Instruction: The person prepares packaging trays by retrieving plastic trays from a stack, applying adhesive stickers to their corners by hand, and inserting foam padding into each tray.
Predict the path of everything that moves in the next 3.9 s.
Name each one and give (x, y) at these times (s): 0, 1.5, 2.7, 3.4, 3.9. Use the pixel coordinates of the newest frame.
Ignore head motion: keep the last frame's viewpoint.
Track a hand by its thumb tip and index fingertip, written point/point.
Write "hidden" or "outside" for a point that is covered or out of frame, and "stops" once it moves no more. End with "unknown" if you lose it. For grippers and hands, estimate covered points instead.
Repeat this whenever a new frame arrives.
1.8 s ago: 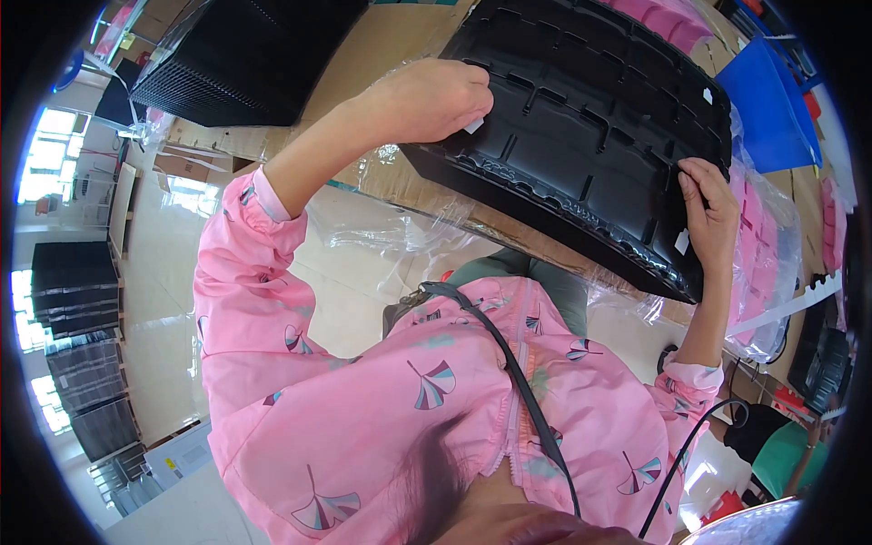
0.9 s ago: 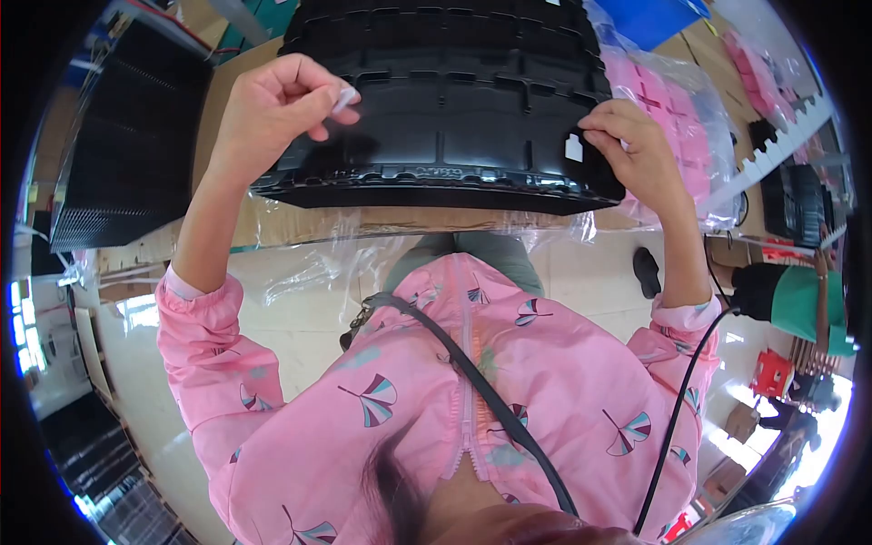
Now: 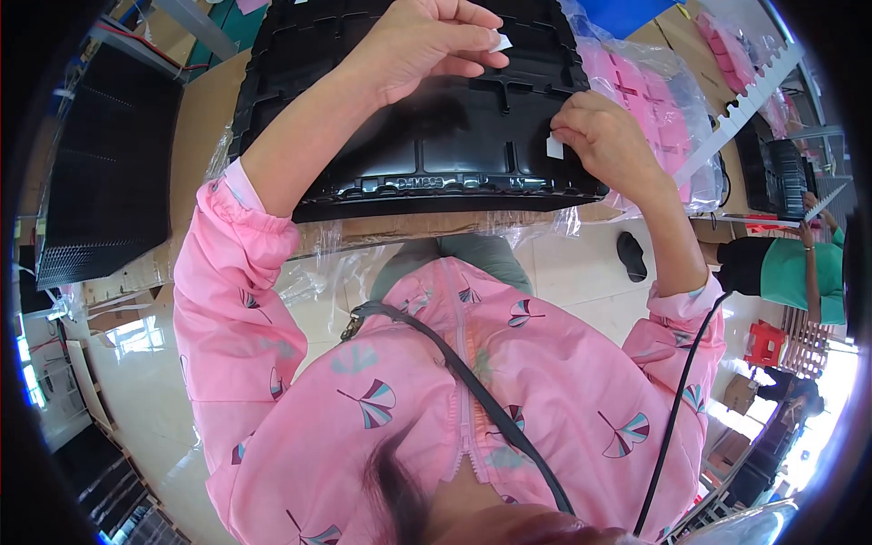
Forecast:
small white sticker backing: (501, 42) (488, 72) hidden hidden hidden
small white sticker backing: (555, 147) (502, 64) hidden hidden hidden
left hand: (491, 32)/(492, 26) (491, 32)/(510, 61) outside outside outside
right hand: (572, 132)/(564, 131) (519, 64)/(518, 61) outside stops

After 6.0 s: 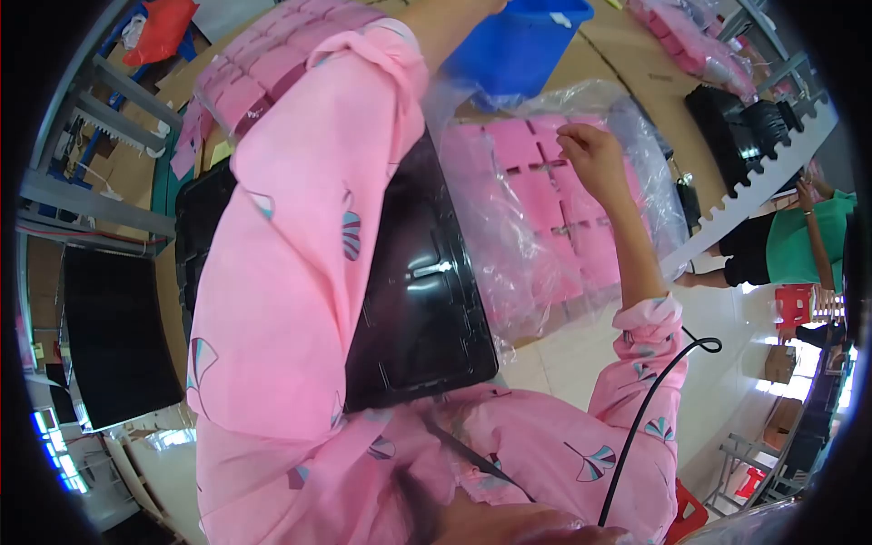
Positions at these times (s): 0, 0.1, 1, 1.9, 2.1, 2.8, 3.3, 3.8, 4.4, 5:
pink slotted foam sheet: (545, 198) (546, 194) (557, 153) (288, 248) (292, 241) (288, 277) (281, 286) (277, 296) (271, 302) (274, 293)

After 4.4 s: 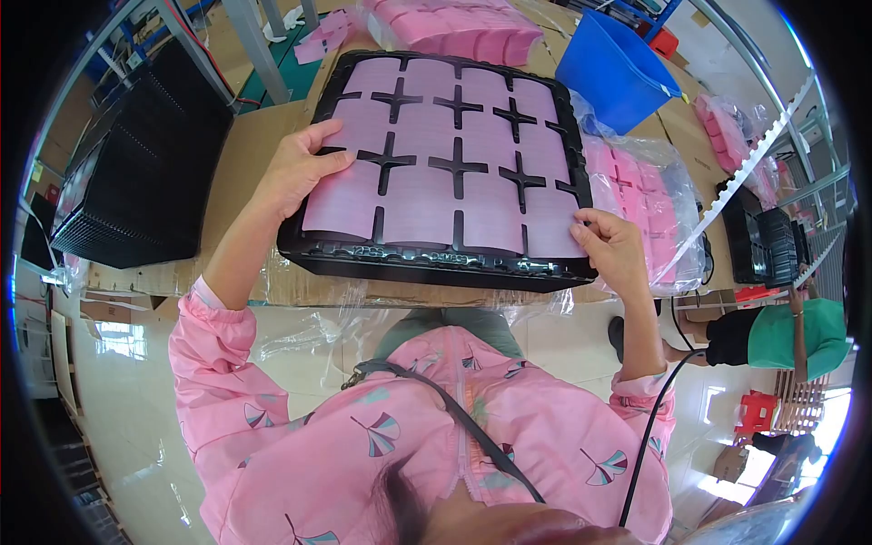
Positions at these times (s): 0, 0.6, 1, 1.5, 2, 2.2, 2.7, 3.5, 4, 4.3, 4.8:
left hand: (353, 155)/(344, 126) (364, 114)/(353, 89) (410, 115)/(386, 89) (412, 95)/(379, 77) (398, 96)/(371, 62) (396, 101)/(362, 66) (413, 104)/(382, 65) (410, 94)/(380, 67) (376, 229)/(365, 157) (369, 282)/(352, 198) (368, 297)/(344, 219)
right hand: (575, 231)/(577, 219) (574, 163)/(577, 148) (530, 125)/(540, 111) (517, 104)/(532, 92) (520, 103)/(540, 93) (521, 108)/(547, 99) (503, 102)/(527, 96) (515, 96)/(536, 104) (547, 221)/(555, 187) (543, 285)/(556, 243) (540, 288)/(546, 254)

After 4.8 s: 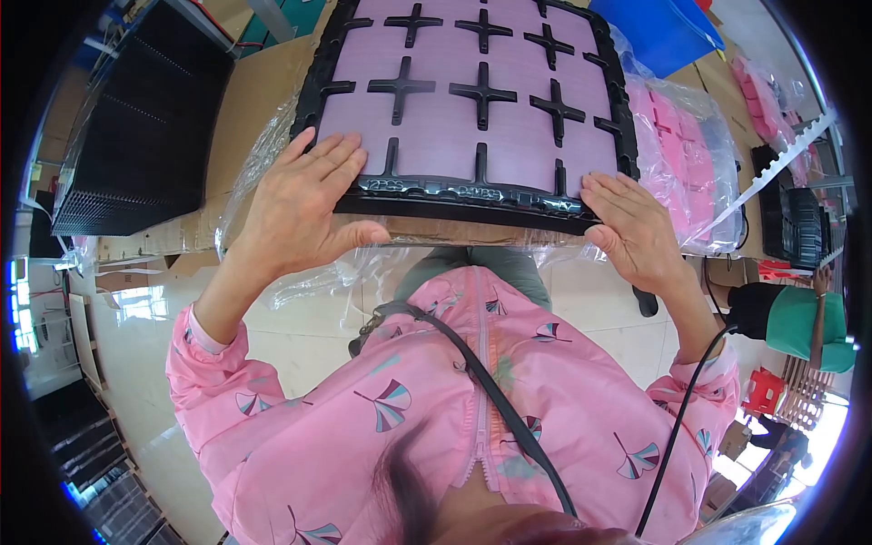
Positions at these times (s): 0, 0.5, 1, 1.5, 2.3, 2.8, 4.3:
pink slotted foam sheet: (467, 78) (448, 78) (448, 77) (463, 55) (453, 56) (452, 61) hidden
left hand: (386, 237)/(356, 149) (361, 239)/(356, 145) (352, 232)/(337, 145) (351, 238)/(339, 149) (357, 238)/(343, 146) (322, 175)/(287, 129) unknown
right hand: (584, 232)/(590, 193) (598, 217)/(589, 190) (599, 214)/(591, 187) (605, 220)/(600, 191) (599, 211)/(593, 188) (629, 176)/(641, 146) (597, 167)/(583, 140)

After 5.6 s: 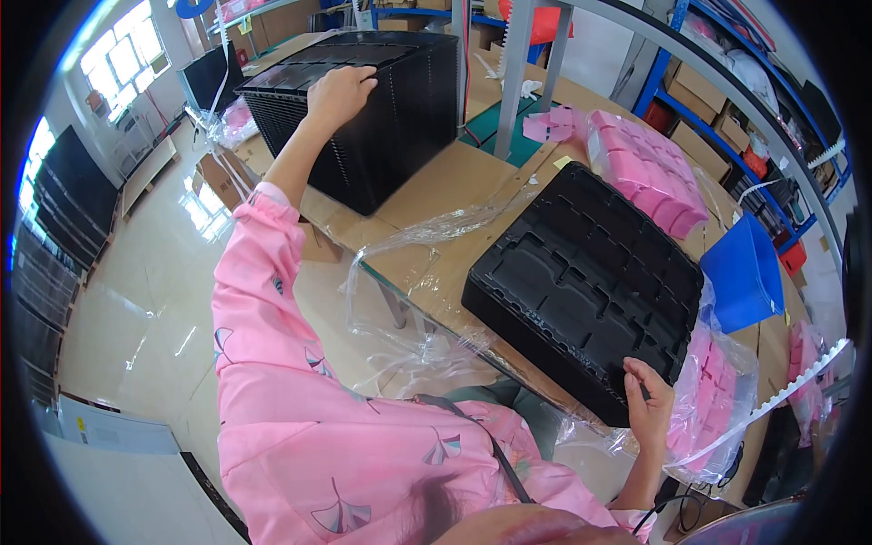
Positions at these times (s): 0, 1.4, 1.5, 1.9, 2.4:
long white sticker strip: (788, 391) (785, 390) (774, 384) (779, 358) (771, 307)
left hand: (375, 79)/(371, 70) (693, 368)/(710, 364) (711, 384)/(726, 378) (758, 397)/(780, 353) (740, 359)/(742, 328)
right hand: (630, 376)/(631, 363) (740, 426)/(752, 427) (723, 424)/(730, 414) (689, 400)/(700, 399) (649, 383)/(651, 385)

